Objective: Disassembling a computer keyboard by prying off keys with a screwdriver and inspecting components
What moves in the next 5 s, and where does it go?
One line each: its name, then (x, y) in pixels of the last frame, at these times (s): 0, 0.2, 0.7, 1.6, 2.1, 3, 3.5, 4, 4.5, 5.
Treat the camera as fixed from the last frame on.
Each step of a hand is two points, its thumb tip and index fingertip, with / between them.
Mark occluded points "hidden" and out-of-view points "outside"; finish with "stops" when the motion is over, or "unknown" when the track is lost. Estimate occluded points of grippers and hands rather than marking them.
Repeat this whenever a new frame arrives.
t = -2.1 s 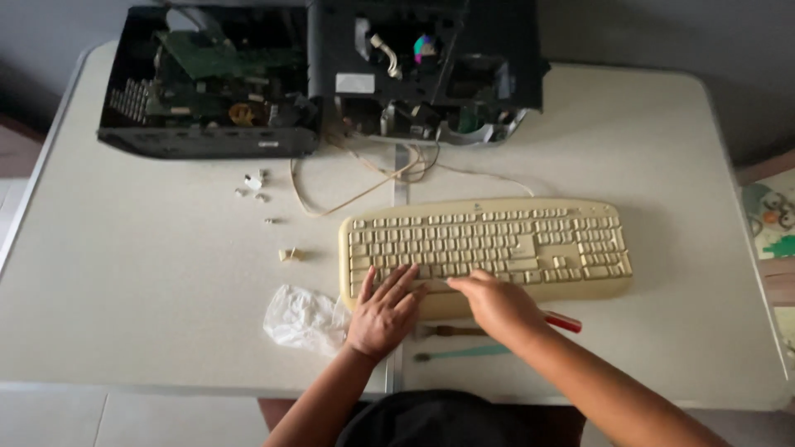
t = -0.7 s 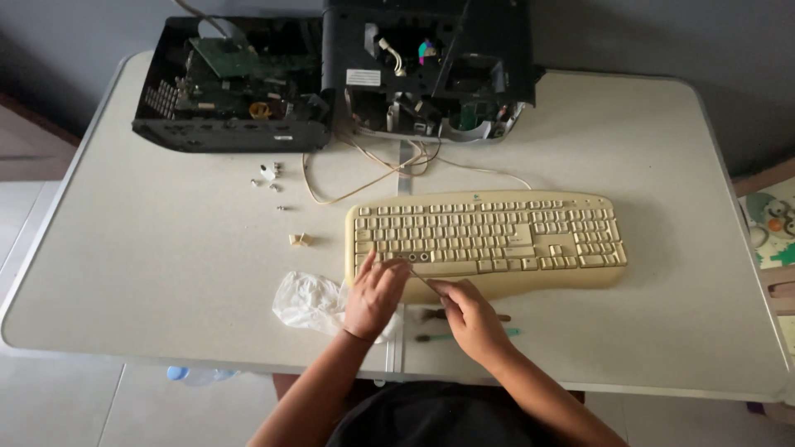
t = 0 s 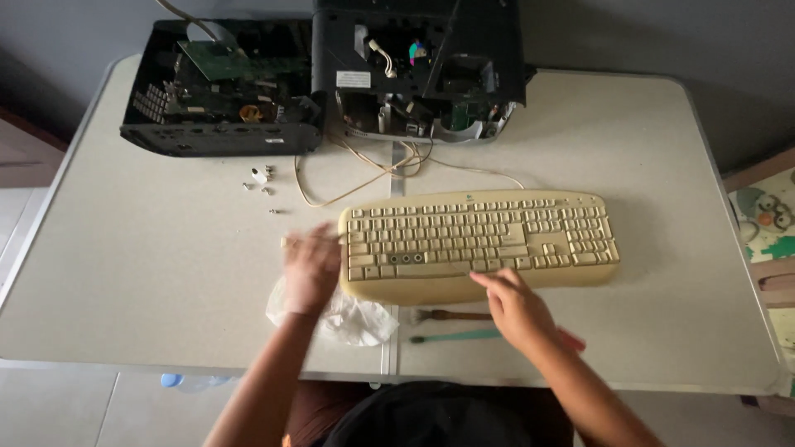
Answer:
red-handled screwdriver: (528, 310) (519, 289) (501, 259) (496, 301) (508, 293) (512, 281) (466, 300) (485, 304) (473, 305) (472, 302)
beige keycap: (332, 243) (315, 238) stops
left hand: (334, 248)/(338, 239) (433, 282)/(434, 274) (432, 283)/(429, 274) (429, 282)/(433, 270) (431, 285)/(435, 266) (435, 267)/(432, 245) (431, 263)/(429, 240) (433, 264)/(429, 245) stops
right hand: (493, 296)/(472, 277) (485, 281)/(468, 274) (460, 273)/(457, 273) (475, 288)/(457, 273) (474, 281)/(458, 271) (473, 268)/(458, 260) (459, 300)/(448, 274) (463, 281)/(450, 267) (467, 304)/(453, 280) (465, 298)/(450, 274)

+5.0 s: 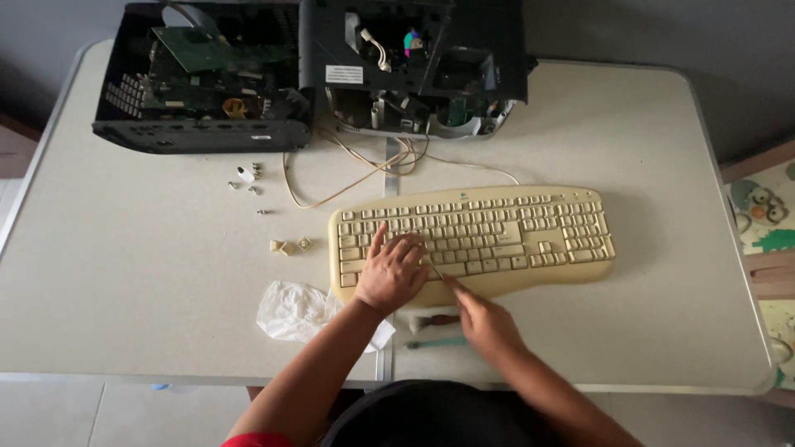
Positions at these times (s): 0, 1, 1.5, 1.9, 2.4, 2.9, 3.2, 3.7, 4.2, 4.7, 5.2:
red-handled screwdriver: (468, 308) (472, 288) (475, 285) (487, 317) (517, 319) (513, 317) (515, 317) (500, 303) (508, 279) (503, 268) (516, 274)
left hand: (430, 267)/(426, 252) (418, 287)/(427, 270) (418, 279)/(414, 264) (431, 261)/(427, 255) (307, 239)/(302, 236) (290, 230)/(286, 239) (332, 284)/(378, 248) (431, 291)/(436, 277) stops
right hand: (461, 305)/(446, 279) (448, 284)/(432, 271) (462, 285)/(439, 268) (484, 313)/(474, 291) (512, 320)/(508, 303) (511, 320)/(506, 304) (510, 320)/(505, 303) (492, 303)/(467, 283) (472, 277)/(470, 287) (492, 271)/(473, 266) (482, 267)/(468, 270)

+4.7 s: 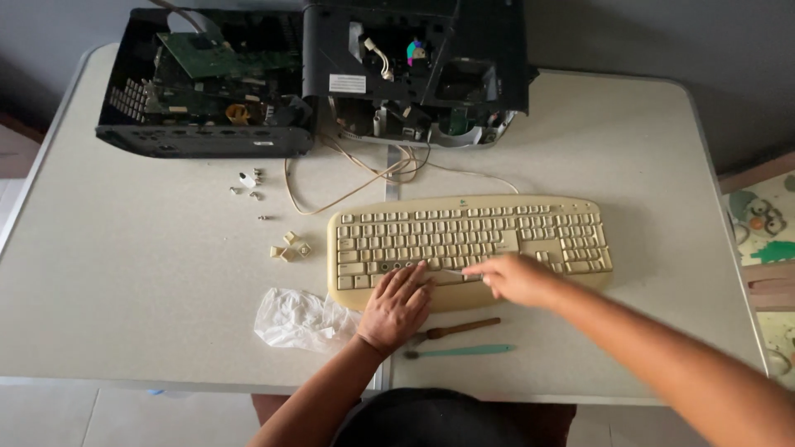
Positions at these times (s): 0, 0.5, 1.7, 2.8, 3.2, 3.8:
red-handled screwdriver: (499, 277) (513, 283) (472, 319) (484, 301) (556, 311) (569, 325)
beige keycap: (432, 262) (432, 262) hidden hidden (423, 248) hidden
left hand: (429, 298)/(432, 284) (431, 300)/(431, 286) (428, 281)/(432, 263) (434, 273)/(433, 251) (422, 267)/(424, 255) (390, 276)/(395, 263)
right hand: (489, 280)/(470, 274) (479, 275)/(465, 278) (463, 310)/(451, 286) (450, 286)/(432, 272) (520, 299)/(513, 286) (473, 328)/(458, 311)

